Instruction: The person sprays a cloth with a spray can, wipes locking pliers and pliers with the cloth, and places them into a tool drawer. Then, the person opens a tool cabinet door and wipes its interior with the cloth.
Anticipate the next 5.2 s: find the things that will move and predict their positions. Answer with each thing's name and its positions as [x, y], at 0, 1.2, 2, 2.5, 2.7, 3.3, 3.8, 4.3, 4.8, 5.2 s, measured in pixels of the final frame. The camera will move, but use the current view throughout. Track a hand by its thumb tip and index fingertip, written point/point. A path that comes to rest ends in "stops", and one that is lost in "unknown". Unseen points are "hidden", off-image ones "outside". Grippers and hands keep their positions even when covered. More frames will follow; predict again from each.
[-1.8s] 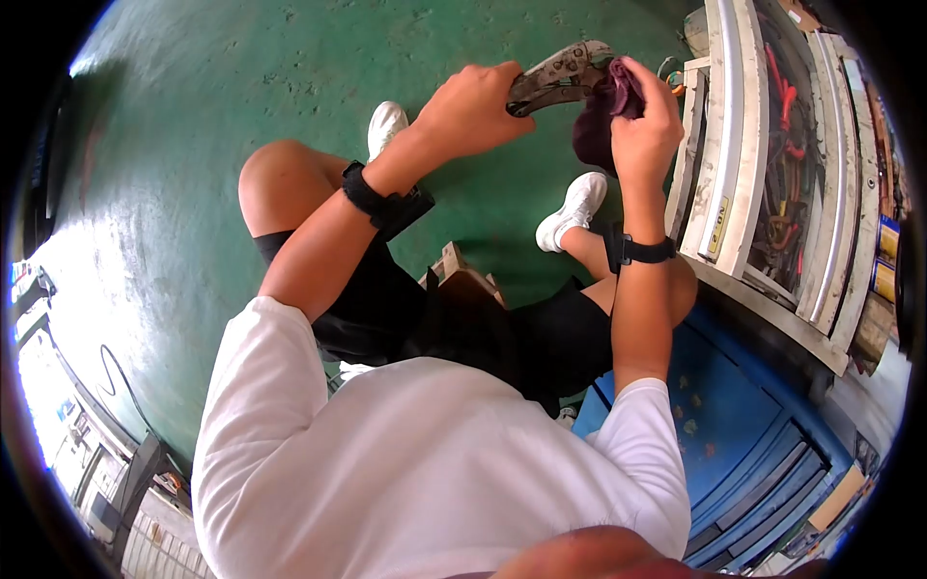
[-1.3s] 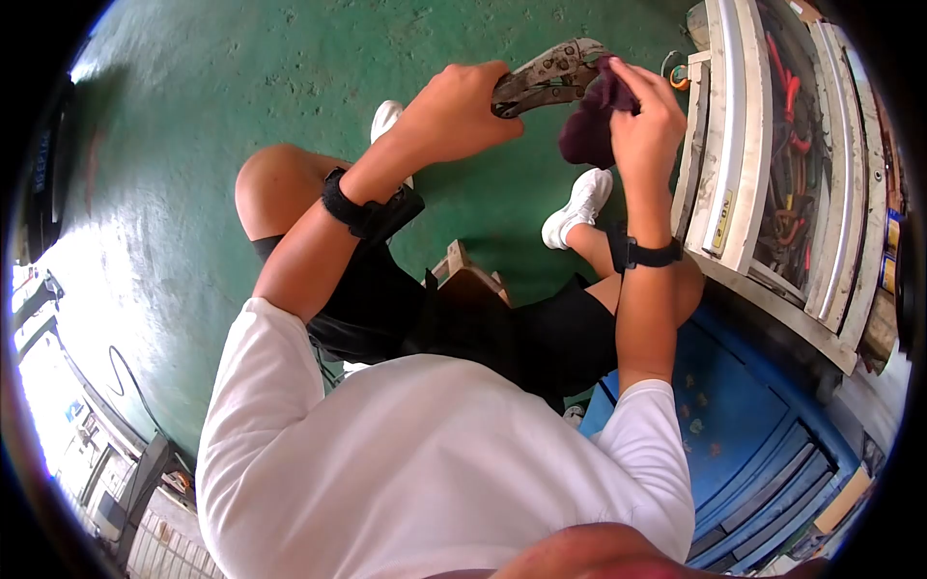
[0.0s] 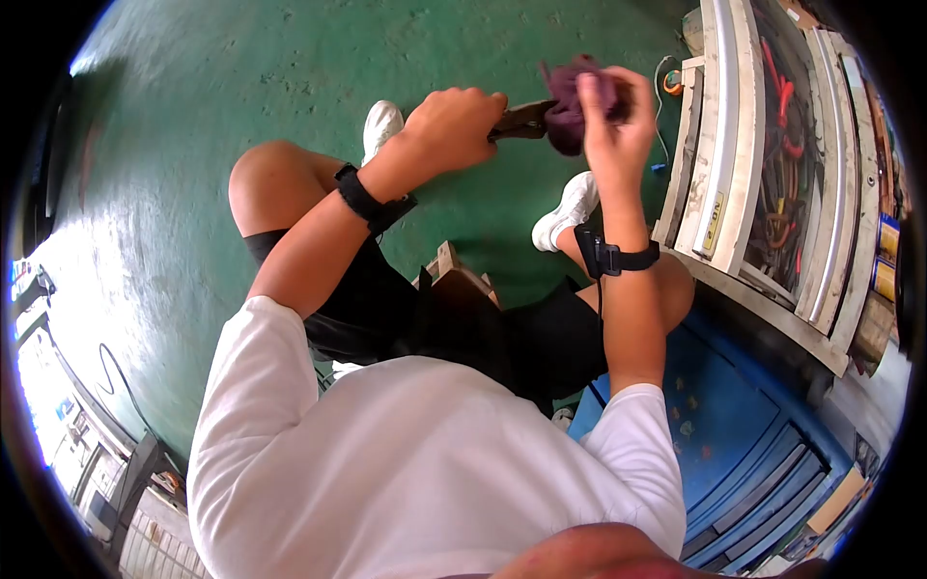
metal locking pliers: [527, 120] [560, 68] [503, 36] [523, 30] [534, 28] [532, 41] [505, 25] [513, 23] [527, 40] [520, 61]
maroon cloth: [577, 104] [559, 139] [532, 100] [530, 100] [531, 106] [517, 149] [532, 115] [526, 130] [528, 132] [552, 111]
left hand: [487, 142]/[486, 116] [512, 106]/[507, 74] [476, 21]/[500, 40] [490, 27]/[518, 42] [504, 36]/[502, 55] [548, 77]/[501, 69] [490, 31]/[466, 48] [485, 26]/[465, 39] [494, 24]/[469, 45] [494, 51]/[470, 81]
right hand: [582, 82]/[595, 77] [634, 84]/[567, 59] [508, 90]/[507, 73] [496, 110]/[507, 85] [503, 113]/[515, 90] [501, 116]/[510, 99] [514, 114]/[525, 97] [544, 83]/[523, 79] [556, 80]/[534, 91] [566, 88]/[547, 77]

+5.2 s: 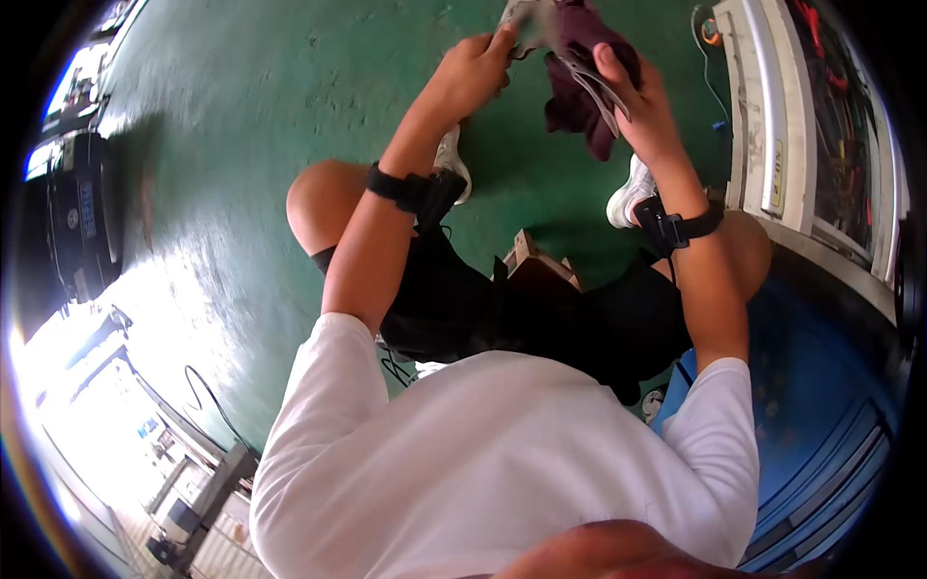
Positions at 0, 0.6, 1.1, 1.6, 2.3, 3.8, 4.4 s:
metal locking pliers: [539, 36] [550, 24] [534, 14] [517, 9] [524, 24] [505, 36] [547, 30]
maroon cloth: [584, 80] [611, 91] [598, 65] [591, 76] [583, 80] [570, 134] [569, 91]
left hand: [512, 32]/[499, 67] [523, 24]/[507, 48] [553, 50]/[525, 52] [532, 55]/[497, 24] [545, 47]/[520, 7] [528, 19]/[540, 18] [497, 20]/[557, 84]
right hand: [590, 53]/[570, 46] [607, 74]/[592, 55] [586, 89]/[583, 49] [581, 101]/[580, 55] [586, 71]/[594, 38] [550, 111]/[561, 109] [564, 94]/[557, 59]

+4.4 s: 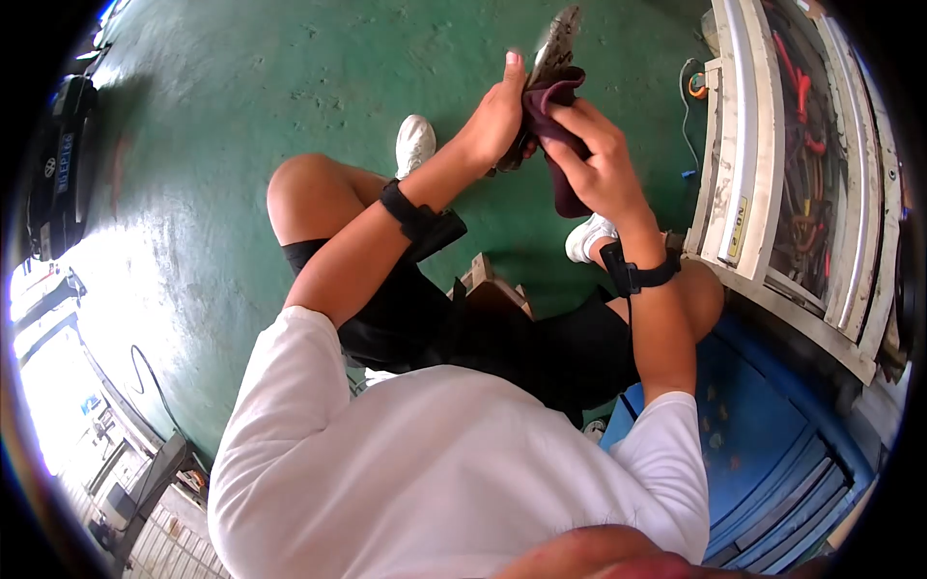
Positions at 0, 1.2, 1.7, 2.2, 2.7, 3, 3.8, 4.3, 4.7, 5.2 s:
metal locking pliers: [547, 69] [570, 70] [600, 71] [578, 70] [554, 52] [565, 67] [574, 96] [589, 96] [589, 98] [556, 88]
maroon cloth: [556, 130] [576, 126] [593, 134] [602, 131] [577, 140] [591, 122] [603, 109] [622, 93] [634, 103] [598, 108]
left hand: [504, 51]/[545, 121] [549, 90]/[541, 66] [572, 94]/[573, 65] [549, 76]/[565, 57] [522, 61]/[540, 38] [535, 78]/[553, 52] [559, 143]/[575, 70] [552, 154]/[590, 76] [558, 146]/[579, 75] [575, 120]/[573, 71]
right hand: [552, 132]/[551, 98] [574, 113]/[580, 78] [599, 117]/[601, 83] [611, 105]/[600, 74] [579, 127]/[562, 94] [594, 97]/[595, 61] [597, 89]/[619, 48] [626, 89]/[638, 52] [652, 93]/[661, 64] [600, 99]/[606, 56]

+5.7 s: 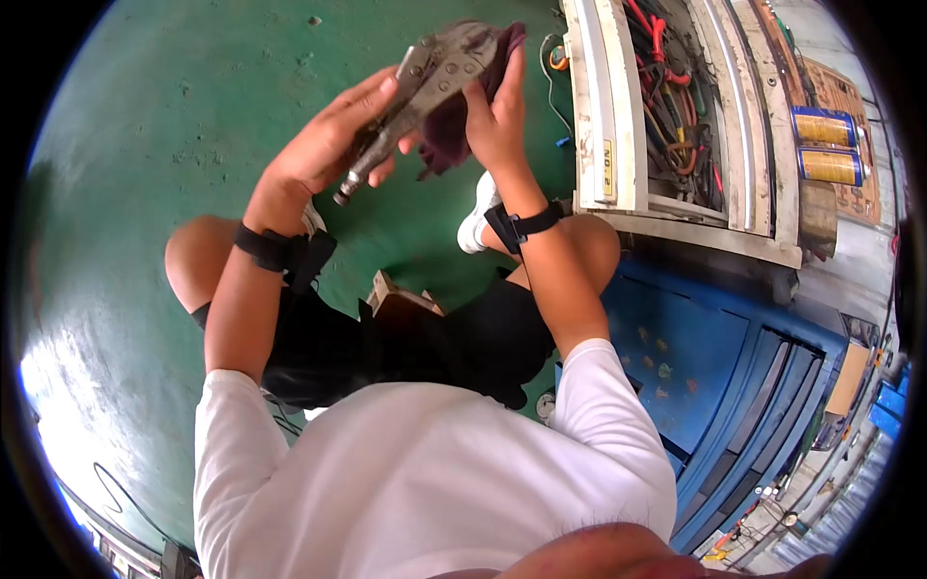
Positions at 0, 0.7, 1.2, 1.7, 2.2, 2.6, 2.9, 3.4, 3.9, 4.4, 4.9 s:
metal locking pliers: [417, 96] [405, 90] [415, 87] [444, 91] [447, 102] [418, 88] [400, 74] [405, 82] [407, 80] [416, 84] [413, 85]
maroon cloth: [456, 119] [460, 109] [454, 121] [431, 157] [425, 168] [422, 175] [450, 106] [429, 131] [430, 132] [461, 114] [448, 134]
left hand: [394, 79]/[424, 65] [398, 83]/[417, 65] [405, 86]/[417, 58] [414, 130]/[436, 72] [412, 146]/[407, 73] [398, 136]/[383, 98] [384, 121]/[362, 96] [389, 131]/[368, 105] [395, 127]/[369, 103] [402, 130]/[375, 107] [403, 133]/[376, 112]
right hand: [464, 71]/[505, 34] [463, 77]/[475, 38] [461, 69]/[463, 40] [409, 113]/[408, 88] [395, 121]/[390, 92] [400, 115]/[398, 104] [444, 66]/[450, 45] [419, 90]/[412, 70] [424, 91]/[412, 70] [474, 73]/[460, 59] [456, 88]/[441, 72]

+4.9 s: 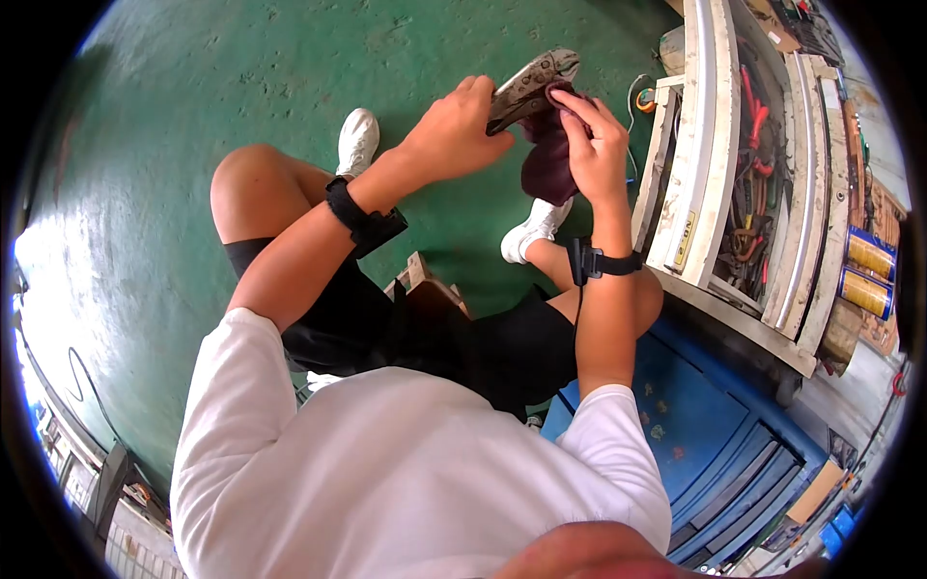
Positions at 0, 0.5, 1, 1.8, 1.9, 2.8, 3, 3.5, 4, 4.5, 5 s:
metal locking pliers: [527, 90] [535, 87] [661, 94] hidden hidden hidden [744, 212] stops
maroon cloth: [550, 152] [557, 142] [623, 262] [703, 299] [703, 299] [801, 322] [754, 206] [630, 60] [615, 46] [598, 30] [617, 102]
red-handled needle-nose pliers: [760, 166] [760, 166] [760, 166] [760, 166] [760, 166] [760, 166] [760, 166] [760, 166] [758, 164] [787, 174] [784, 162]
left hand: [504, 134]/[485, 104] [513, 135]/[493, 102] [653, 176]/[631, 165] [764, 242]/[733, 210] [764, 224]/[728, 200] [802, 347]/[818, 274] [763, 193]/[786, 154] [631, 17]/[652, 33] [614, 14]/[630, 12] outside [645, 69]/[651, 76]
right hand: [573, 110]/[564, 89] [581, 115]/[571, 97] [601, 285]/[631, 245] [760, 255]/[731, 251] [763, 256]/[734, 257] [841, 333]/[845, 308] [823, 311]/[824, 269] [787, 175]/[776, 118] [765, 177]/[764, 119] [783, 169]/[778, 162] [774, 157]/[761, 118]

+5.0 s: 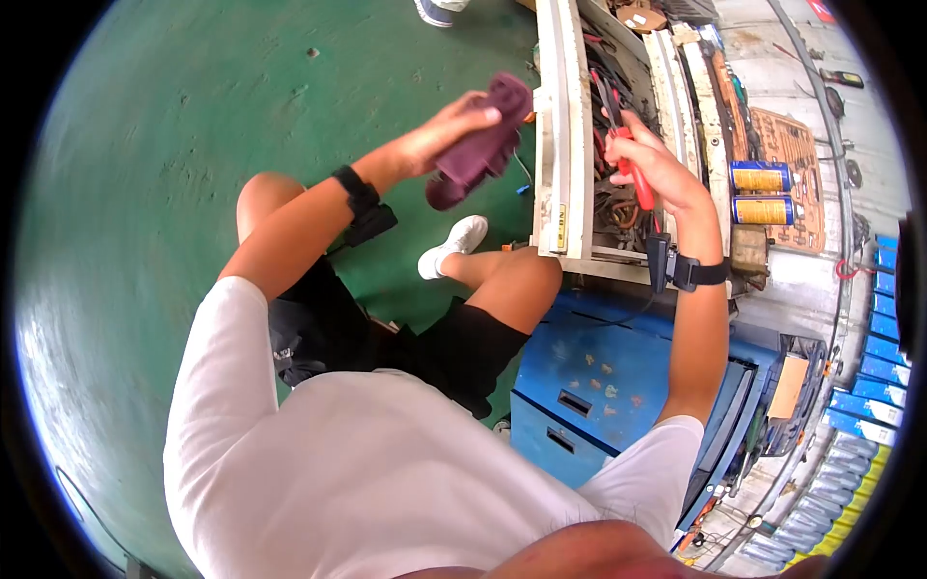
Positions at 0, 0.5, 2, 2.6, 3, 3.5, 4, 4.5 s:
maroon cloth: [481, 142] [423, 138] [440, 96] [383, 66] [439, 87] [435, 101] [438, 94] [434, 91]
red-handled needle-nose pliers: [624, 142] [470, 127] [461, 102] [446, 115] [453, 105] stops
left hand: [495, 114]/[506, 111] [457, 114]/[474, 74] [447, 95]/[453, 60] [374, 19]/[377, 14] [440, 66]/[444, 62] [447, 99]/[450, 61] [451, 90]/[445, 69] [454, 86]/[456, 71]
right hand: [608, 144]/[601, 115] [437, 121]/[463, 101] [449, 130]/[441, 120] [438, 139]/[454, 122] [429, 129]/[458, 110] stops

